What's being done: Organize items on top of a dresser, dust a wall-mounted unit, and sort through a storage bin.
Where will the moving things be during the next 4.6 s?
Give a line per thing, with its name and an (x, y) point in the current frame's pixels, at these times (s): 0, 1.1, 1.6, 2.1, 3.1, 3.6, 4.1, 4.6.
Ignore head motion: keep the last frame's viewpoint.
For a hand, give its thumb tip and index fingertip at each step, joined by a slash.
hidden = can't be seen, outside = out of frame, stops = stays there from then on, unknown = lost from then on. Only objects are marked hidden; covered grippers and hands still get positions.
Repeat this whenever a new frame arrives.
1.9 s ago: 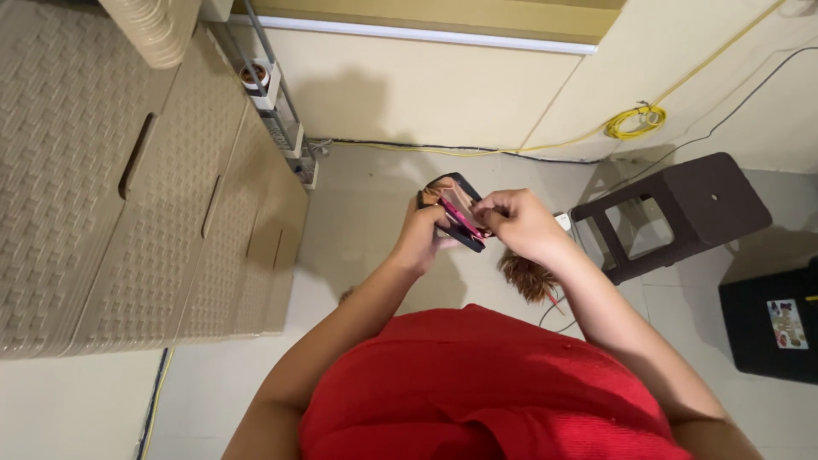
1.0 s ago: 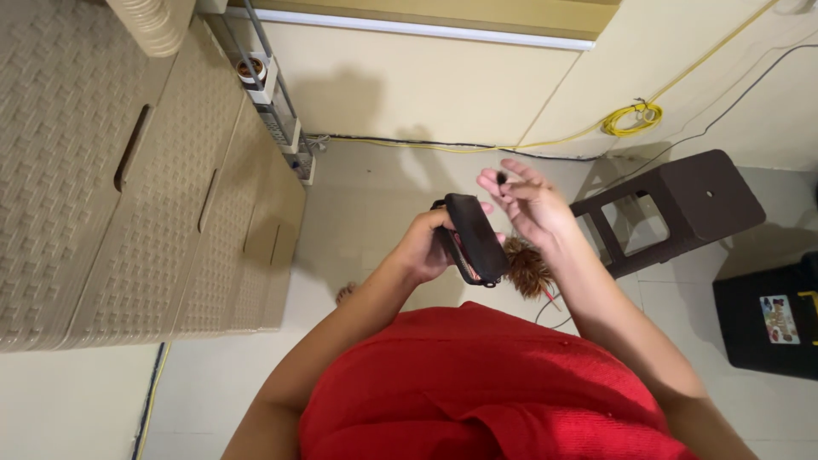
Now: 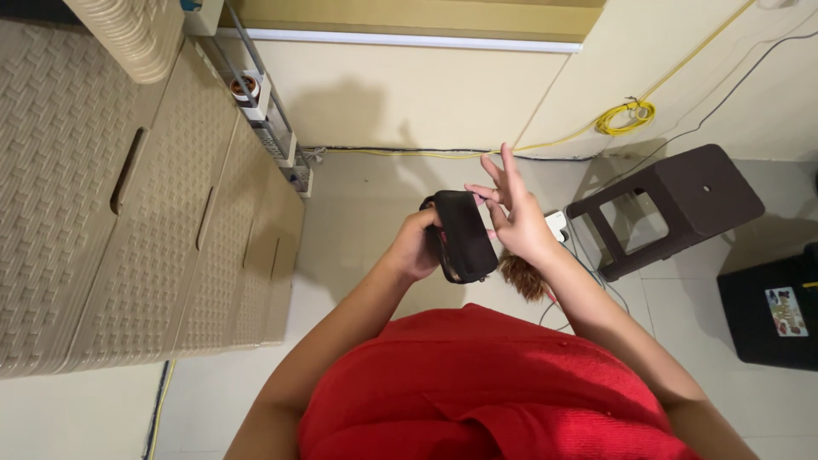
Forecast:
small black zippered case: (461, 236) (455, 235) (456, 204) (453, 194) (451, 198) (456, 204) (454, 201) (459, 181)
left hand: (447, 220)/(480, 198) (442, 206)/(475, 204) (453, 189)/(457, 189) (450, 203)/(447, 179) (451, 192)/(440, 177) (455, 197)/(458, 194) (449, 196)/(451, 190) (456, 185)/(463, 174)
right hand: (490, 202)/(510, 141) (488, 203)/(484, 174) (500, 212)/(496, 210) (496, 200)/(499, 207) (483, 205)/(481, 201) (479, 205)/(480, 195) (495, 211)/(487, 192) (474, 196)/(474, 188)

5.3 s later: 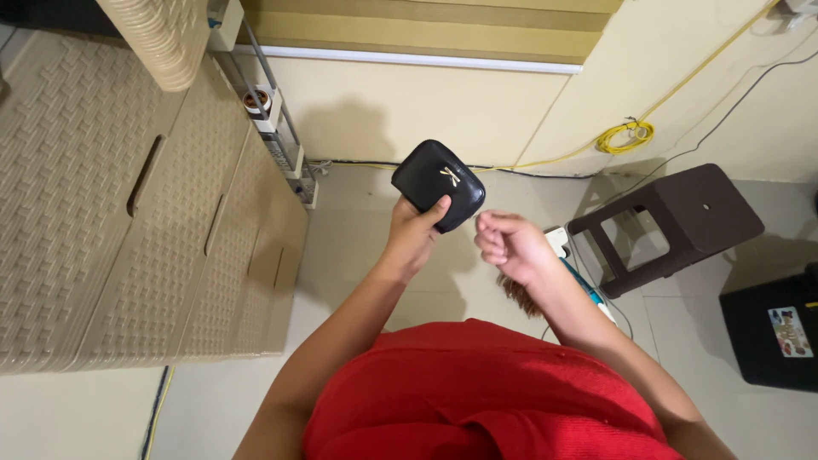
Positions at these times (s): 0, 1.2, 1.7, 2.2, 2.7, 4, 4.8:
small black zippered case: (438, 185) (361, 87) outside outside outside hidden hidden
beige woven-pattern drawer: (159, 38) (159, 38) (159, 38) (159, 38) (159, 38) outside outside
left hand: (446, 198)/(440, 179) (372, 122)/(333, 72) outside (203, 3)/(213, 6) (198, 16)/(206, 19) outside unknown
right hand: (485, 218)/(487, 228) (383, 81)/(378, 26) outside outside outside outside outside

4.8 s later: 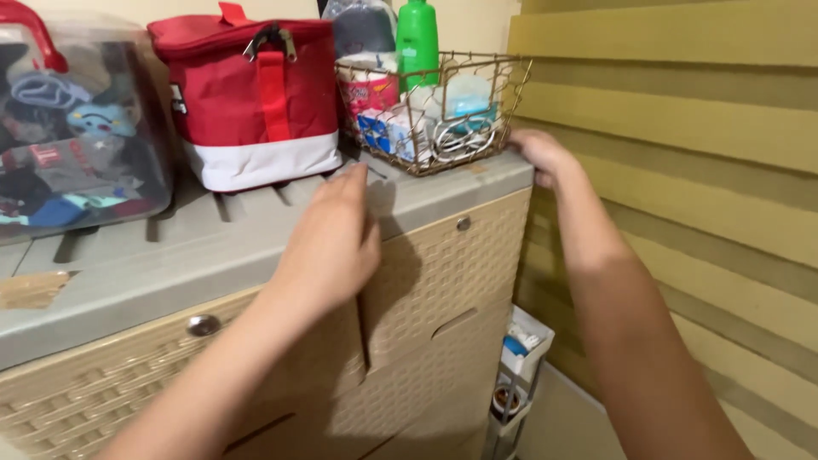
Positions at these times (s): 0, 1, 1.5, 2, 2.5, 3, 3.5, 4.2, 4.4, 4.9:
wire basket of toiletries: (431, 112) (455, 119) (441, 118) (439, 117) (440, 116) (450, 119) (503, 122) stops
clear plastic box with red handle: (77, 125) (77, 125) (77, 125) (77, 125) (77, 125) (77, 125) (77, 125) (198, 106) stops
red and white zippered bag: (252, 102) (252, 102) (252, 102) (252, 102) (252, 102) (252, 102) (252, 102) (357, 99) (353, 100) (346, 97)
left hand: (369, 225)/(356, 163) (411, 170)/(391, 165) (407, 166)/(393, 163) (408, 166)/(395, 163) (412, 166)/(396, 163) (428, 168)/(400, 154) outside (96, 118)/(146, 120) (102, 121)/(152, 127) (103, 128)/(150, 136)
right hand: (516, 131)/(505, 129) (480, 148)/(470, 148) (467, 141)/(464, 145) (469, 141)/(465, 144) (473, 143)/(469, 145) (490, 143)/(488, 140) (570, 146)/(560, 135) (395, 177)/(401, 162) (385, 180)/(394, 166) (400, 165)/(392, 149)

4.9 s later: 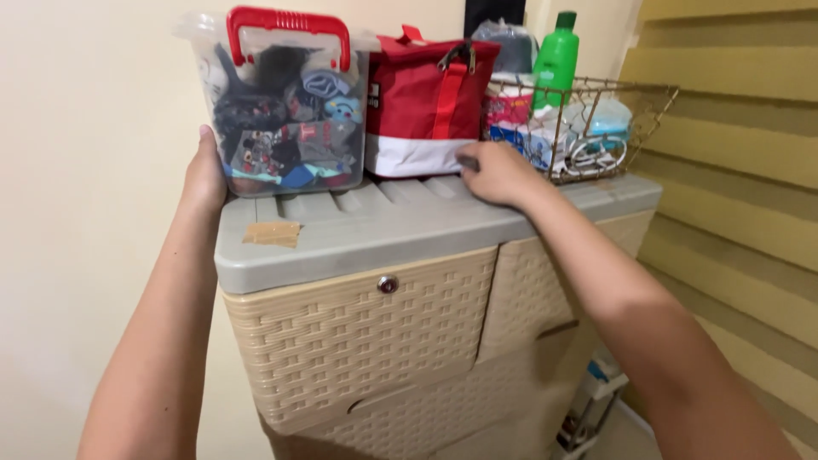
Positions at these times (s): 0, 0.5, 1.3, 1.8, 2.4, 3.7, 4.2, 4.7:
clear plastic box with red handle: (284, 109) (320, 150) hidden hidden hidden hidden hidden hidden
red and white zippered bag: (424, 106) (440, 143) hidden hidden hidden hidden hidden hidden
left hand: (205, 126)/(240, 135) (244, 214)/(245, 186) outside outside outside unknown
right hand: (463, 174)/(456, 159) (611, 230)/(588, 215) outside outside unknown

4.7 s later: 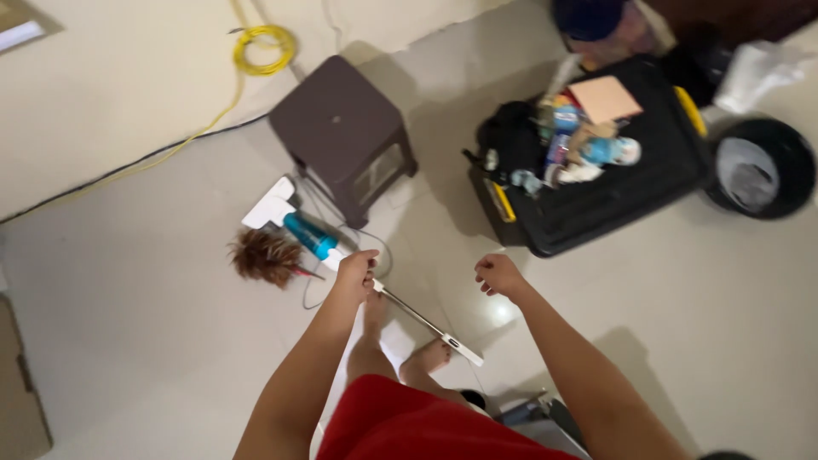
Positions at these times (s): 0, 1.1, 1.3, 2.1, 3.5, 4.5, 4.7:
brown plastic stool: (345, 134) (349, 135) (360, 157) (431, 226) (763, 324) outside outside
left hand: (376, 252)/(372, 258) (315, 263)/(318, 265) (324, 256)/(329, 258) (350, 239)/(371, 238) (631, 244)/(635, 240) (655, 151)/(654, 152) (690, 149)/(688, 154)
right hand: (477, 269)/(475, 270) (333, 150)/(355, 134) (344, 168)/(373, 157) (428, 239)/(443, 248) (775, 310)/(766, 355) outside/(817, 237) (793, 211)/(780, 223)

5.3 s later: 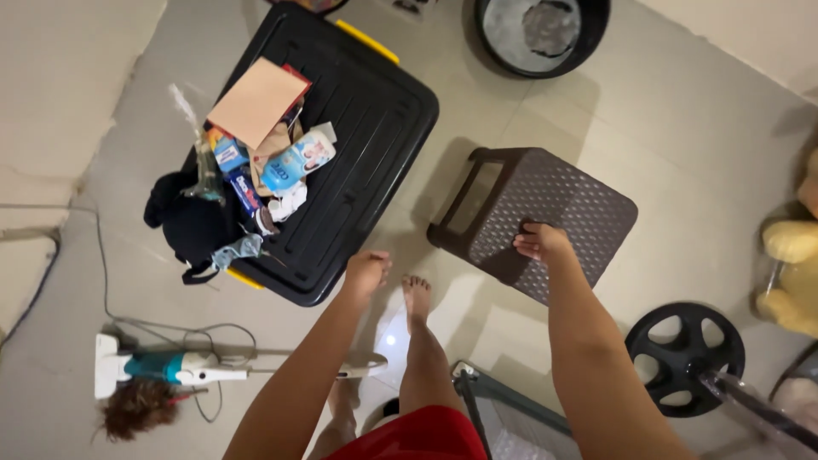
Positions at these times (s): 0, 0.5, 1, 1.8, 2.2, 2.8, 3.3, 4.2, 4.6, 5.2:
brown feather duster: (141, 408) (141, 408) (141, 408) (141, 408) (141, 408) (141, 408) (107, 437) outside outside outside
left hand: (387, 261)/(389, 256) (375, 269)/(379, 261) (336, 332)/(343, 326) outside outside (232, 383)/(234, 380) (187, 399)/(183, 392) outside outside outside
right hand: (526, 225)/(522, 230) (531, 212)/(530, 217) (407, 296)/(421, 295) (229, 422)/(239, 417) (227, 417)/(238, 412) (231, 351)/(245, 346) (222, 344)/(239, 348) outside outside outside

